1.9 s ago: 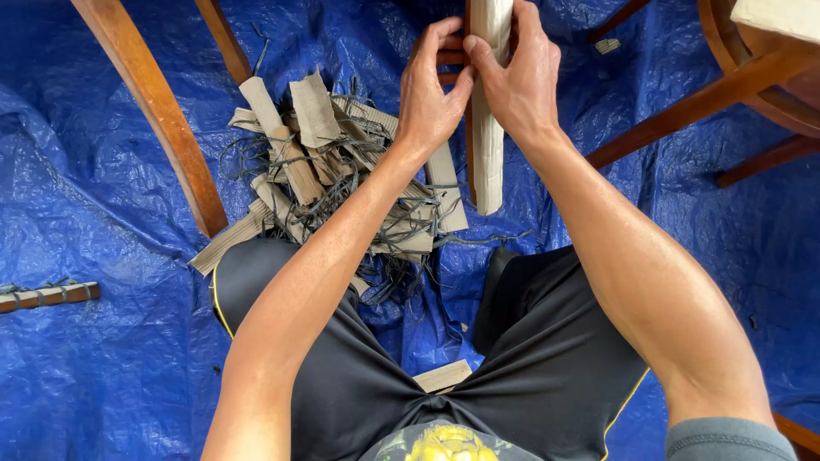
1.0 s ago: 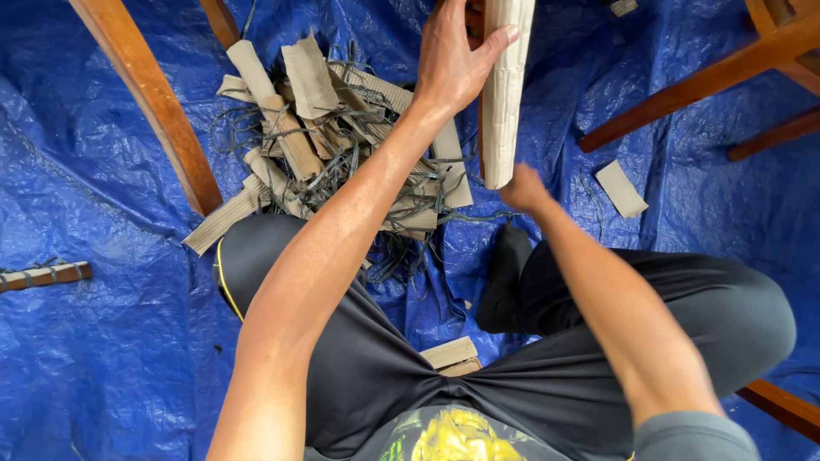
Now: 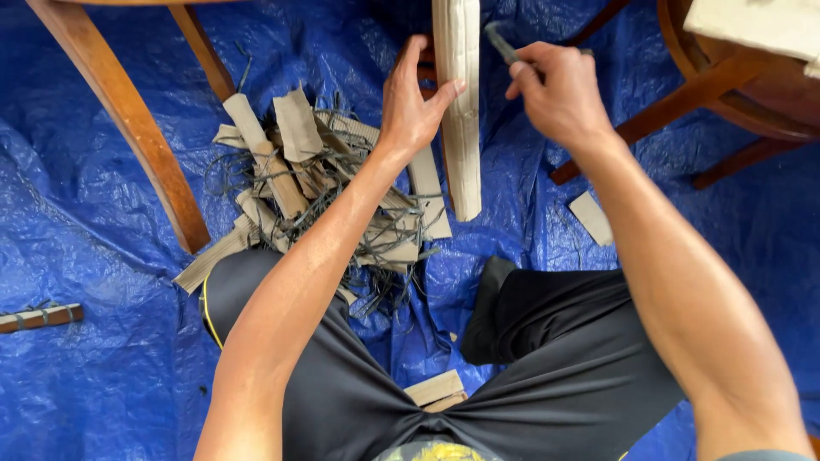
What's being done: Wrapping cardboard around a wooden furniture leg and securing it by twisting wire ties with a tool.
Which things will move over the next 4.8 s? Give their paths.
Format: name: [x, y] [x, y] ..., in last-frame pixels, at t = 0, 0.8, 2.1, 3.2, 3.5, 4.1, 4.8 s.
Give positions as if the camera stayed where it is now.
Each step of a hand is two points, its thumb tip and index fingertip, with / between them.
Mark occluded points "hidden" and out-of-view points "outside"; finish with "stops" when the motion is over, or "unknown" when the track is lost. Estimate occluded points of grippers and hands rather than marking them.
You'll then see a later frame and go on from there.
grey plastic twine tie: [510, 54] [513, 15] [489, 7] outside outside outside [478, 1]
left hand: [463, 82]/[423, 35] [470, 56]/[465, 26] [462, 16]/[462, 2] [488, 14]/outside [491, 9]/outside [469, 12]/outside outside
right hand: [516, 64]/[511, 60] [468, 5]/[488, 5] outside [483, 2]/outside [487, 4]/outside outside outside

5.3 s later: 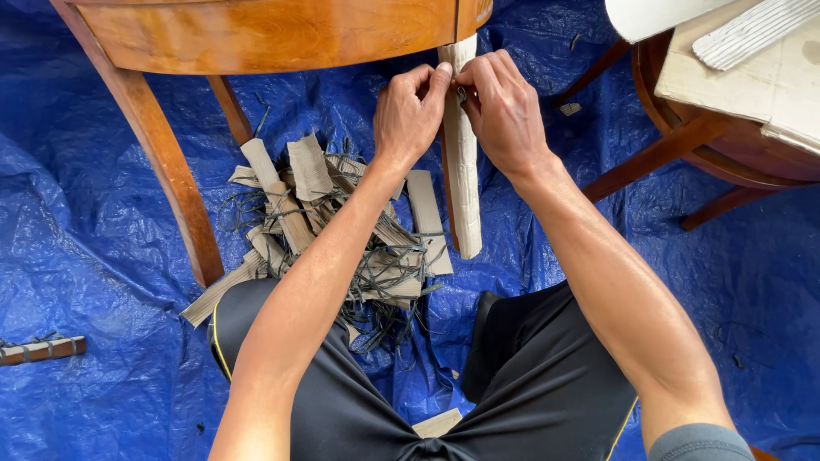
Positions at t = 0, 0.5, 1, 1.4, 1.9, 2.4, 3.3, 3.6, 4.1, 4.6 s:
grey plastic twine tie: [457, 87] [457, 74] [463, 83] [461, 82] [459, 80] [458, 78] [449, 79] [460, 79] stops
left hand: [448, 65]/[443, 100] [429, 74]/[433, 85] [432, 77]/[446, 87] [429, 75]/[447, 90] [423, 89]/[427, 119] [417, 71]/[417, 98] [424, 90]/[422, 108] [457, 104]/[457, 102] [449, 79]/[456, 52] [447, 81]/[452, 65]
right hand: [461, 92]/[468, 82] [476, 72]/[486, 74] [487, 76]/[496, 86] [486, 75]/[493, 88] [490, 71]/[498, 85] [490, 81]/[488, 93] [467, 72]/[460, 65] [458, 69]/[470, 64] [458, 75]/[462, 74] [468, 63]/[470, 63]

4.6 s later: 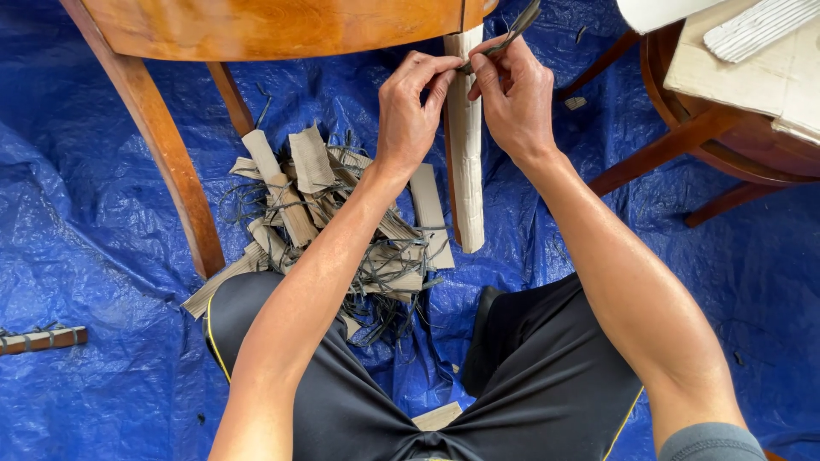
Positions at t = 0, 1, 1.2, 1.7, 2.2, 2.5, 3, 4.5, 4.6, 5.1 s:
left hand: [454, 73]/[459, 57] [461, 73]/[455, 61] [464, 74]/[459, 64] [463, 71]/[464, 62] [461, 70]/[459, 63] [457, 69]/[455, 59] [459, 80]/[454, 73] stops
right hand: [476, 55]/[477, 55] [463, 75]/[475, 52] [454, 75]/[471, 48] [478, 55]/[480, 55] [472, 65]/[476, 62] [467, 75]/[467, 66] [472, 70]/[470, 70] [468, 68]/[467, 63] stops

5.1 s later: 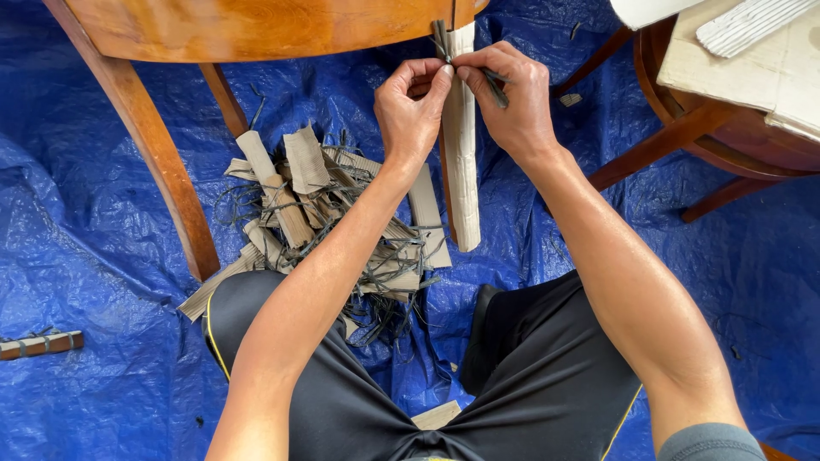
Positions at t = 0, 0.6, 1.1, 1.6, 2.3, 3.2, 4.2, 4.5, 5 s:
grey plastic twine tie: hidden hidden hidden hidden hidden hidden [426, 184] [453, 135] [496, 111]
left hand: [449, 69]/[444, 68] [448, 70]/[446, 69] [451, 74]/[447, 69] [449, 70]/[444, 69] [450, 85]/[440, 68] [394, 150]/[403, 139] [423, 186]/[428, 185] [435, 133]/[444, 133] [418, 123]/[418, 99]
right hand: [460, 69]/[457, 58] [460, 69]/[458, 62] [463, 65]/[462, 69] [461, 71]/[459, 65] [465, 50]/[473, 59] [485, 88]/[516, 55] [467, 146]/[470, 145] [461, 127]/[455, 141] [512, 98]/[506, 100]

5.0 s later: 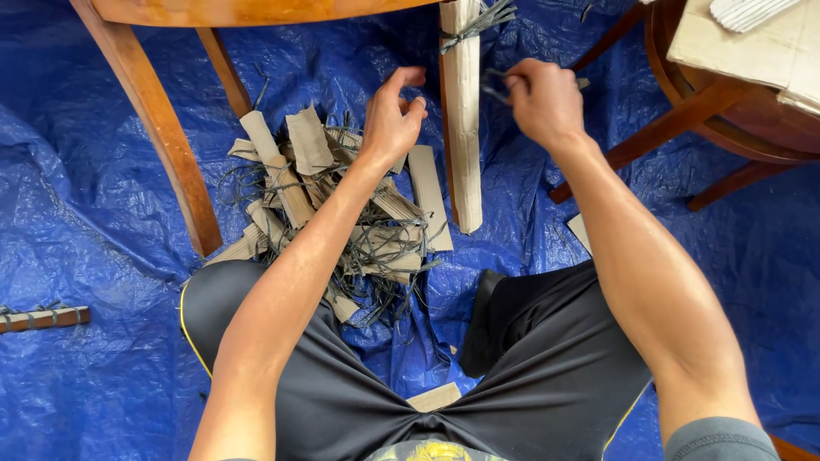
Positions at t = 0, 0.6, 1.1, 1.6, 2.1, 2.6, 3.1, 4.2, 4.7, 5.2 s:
grey plastic twine tie: [502, 87] [484, 73] [482, 86] [464, 58] [455, 74] [454, 90] [472, 84] [468, 84] [472, 86] [470, 74]
left hand: [421, 98]/[421, 73] [430, 75]/[429, 77] [428, 66]/[418, 71] [438, 81]/[427, 88] [455, 96]/[450, 101] [476, 78]/[465, 87] [480, 70]/[467, 77] [456, 66]/[441, 91] [458, 66]/[459, 100] [454, 66]/[458, 78]
right hand: [518, 72]/[512, 75] [490, 66]/[484, 66] [508, 76]/[479, 65] [470, 73]/[472, 66] [465, 76]/[459, 62] [462, 86]/[456, 67] [460, 83]/[461, 71] [463, 84]/[476, 78] [464, 83]/[475, 77] [469, 74]/[479, 68]

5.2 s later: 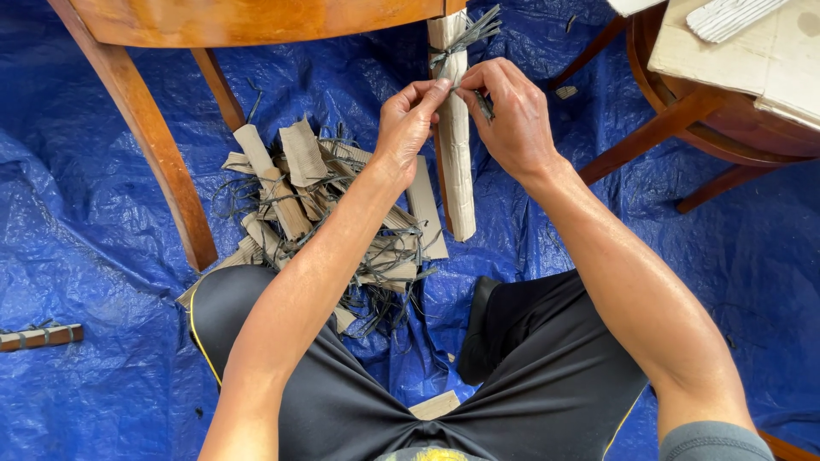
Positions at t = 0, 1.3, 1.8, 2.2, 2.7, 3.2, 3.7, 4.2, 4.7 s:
left hand: [446, 83]/[450, 94] [400, 72]/[412, 85] [400, 73]/[412, 86] [399, 75]/[411, 89] [419, 74]/[421, 89] [430, 86]/[418, 96] [424, 96]/[413, 103] [437, 91]/[431, 94] [446, 89]/[434, 96]
right hand: [460, 92]/[469, 86] [478, 85]/[476, 82] [476, 93]/[474, 97] [484, 86]/[484, 93] [474, 79]/[481, 84] [481, 71]/[488, 77] [480, 70]/[488, 79] [482, 72]/[488, 81] [466, 78]/[479, 83]

